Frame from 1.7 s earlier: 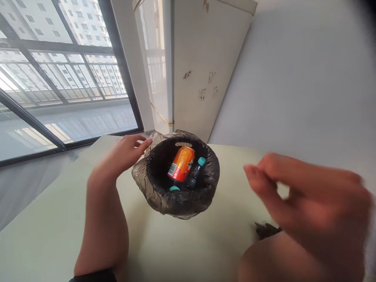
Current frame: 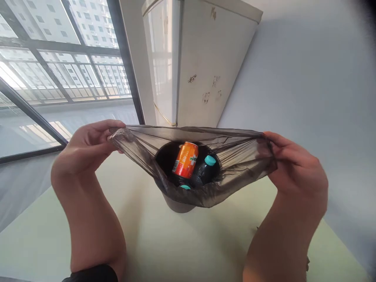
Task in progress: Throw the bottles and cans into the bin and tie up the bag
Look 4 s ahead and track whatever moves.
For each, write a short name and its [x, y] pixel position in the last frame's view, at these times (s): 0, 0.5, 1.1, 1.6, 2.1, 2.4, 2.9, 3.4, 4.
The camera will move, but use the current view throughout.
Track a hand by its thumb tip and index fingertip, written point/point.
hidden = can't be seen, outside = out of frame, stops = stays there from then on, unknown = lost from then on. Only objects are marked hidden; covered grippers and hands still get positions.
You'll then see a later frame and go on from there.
black trash bag with bottles and can: [189, 166] [184, 157] [186, 158] [185, 160] [184, 156] [185, 159] [196, 184] [193, 184] [192, 190]
left hand: [121, 140]/[123, 127] [110, 121]/[112, 128] unknown
right hand: [271, 150]/[265, 136] [276, 141]/[277, 147] [281, 148]/[280, 140] [229, 180]/[224, 164] [227, 140]/[222, 136] [242, 139]/[230, 139] [275, 175]/[261, 175] [224, 171]/[218, 164] [194, 164]/[205, 160]

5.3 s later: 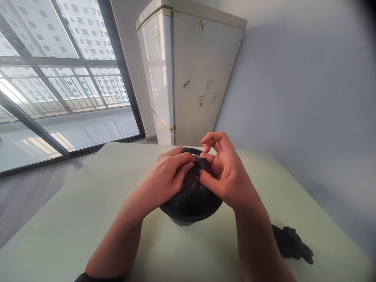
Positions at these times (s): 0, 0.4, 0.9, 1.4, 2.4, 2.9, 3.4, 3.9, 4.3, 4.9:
black trash bag with bottles and can: [190, 188] [187, 187] [189, 185] [193, 190] [208, 173] [256, 180] [284, 185] [266, 184] stops
empty black trash bag: [293, 244] [293, 244] [293, 244] [293, 244] [293, 244] [293, 244] [293, 244] [293, 244] [293, 244] outside
left hand: [191, 163]/[197, 171] [192, 155]/[192, 165] [180, 155]/[181, 155] [190, 172]/[194, 166] [171, 142]/[174, 151] [172, 148]/[164, 163] [172, 148]/[169, 159] [169, 156]/[163, 156] [158, 148]/[157, 149] [224, 235]/[246, 231]
right hand: [198, 175]/[204, 145] [191, 171]/[192, 163] [201, 166]/[209, 178] [200, 160]/[201, 172] [236, 142]/[240, 163] unknown

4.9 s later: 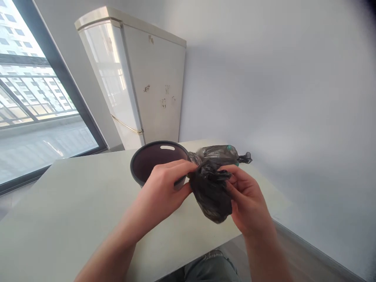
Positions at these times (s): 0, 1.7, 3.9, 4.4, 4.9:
empty black trash bag: [210, 190] [187, 188] [276, 135] [224, 151] [186, 163]
left hand: [193, 181]/[203, 172] [179, 152]/[183, 161] outside [171, 161]/[161, 145] [121, 157]/[136, 155]
right hand: [222, 178]/[218, 173] [186, 224]/[195, 197] unknown

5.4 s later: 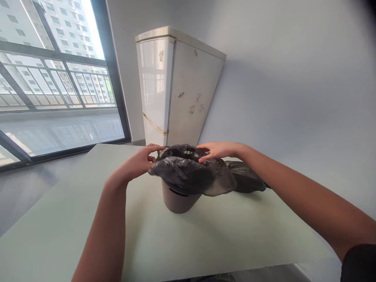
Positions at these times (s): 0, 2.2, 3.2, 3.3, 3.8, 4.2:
dark purple plastic bin: [183, 186] [187, 179] [187, 179] [187, 179] [186, 178] [197, 179]
empty black trash bag: [191, 171] [187, 177] [191, 179] [191, 179] [191, 177] [206, 179]
left hand: [166, 162]/[168, 151] [170, 207]/[166, 172] [166, 199]/[168, 176] [168, 199]/[168, 176] [167, 199]/[167, 177] [156, 189]/[161, 169]
right hand: [199, 163]/[194, 156] [188, 181]/[188, 186] [168, 182]/[165, 181] unknown

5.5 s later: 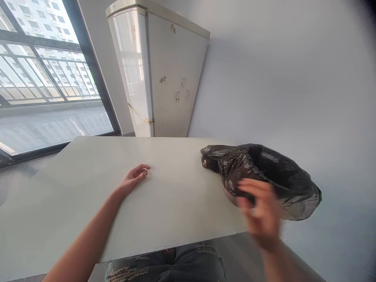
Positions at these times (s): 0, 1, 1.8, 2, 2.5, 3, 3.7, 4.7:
dark purple plastic bin: [264, 180] [247, 177] stops
black trash bag with bottles and can: [216, 157] [209, 158] [174, 164] [168, 166] [162, 167] [162, 163] [161, 163] [166, 159]
empty black trash bag: [270, 180] [244, 175] stops
left hand: [145, 173]/[149, 170] [146, 173]/[150, 172] [149, 179]/[151, 161] [147, 170]/[149, 160] [147, 164]/[150, 156] [163, 172]/[167, 170] [148, 165]/[147, 164] [139, 155]/[140, 160]
right hand: [241, 201]/[240, 182] [200, 145]/[202, 141] [184, 149]/[186, 147] [182, 156]/[183, 156] [176, 172]/[175, 167] [174, 174]/[174, 173] [180, 167]/[181, 167] [174, 177]/[170, 175]

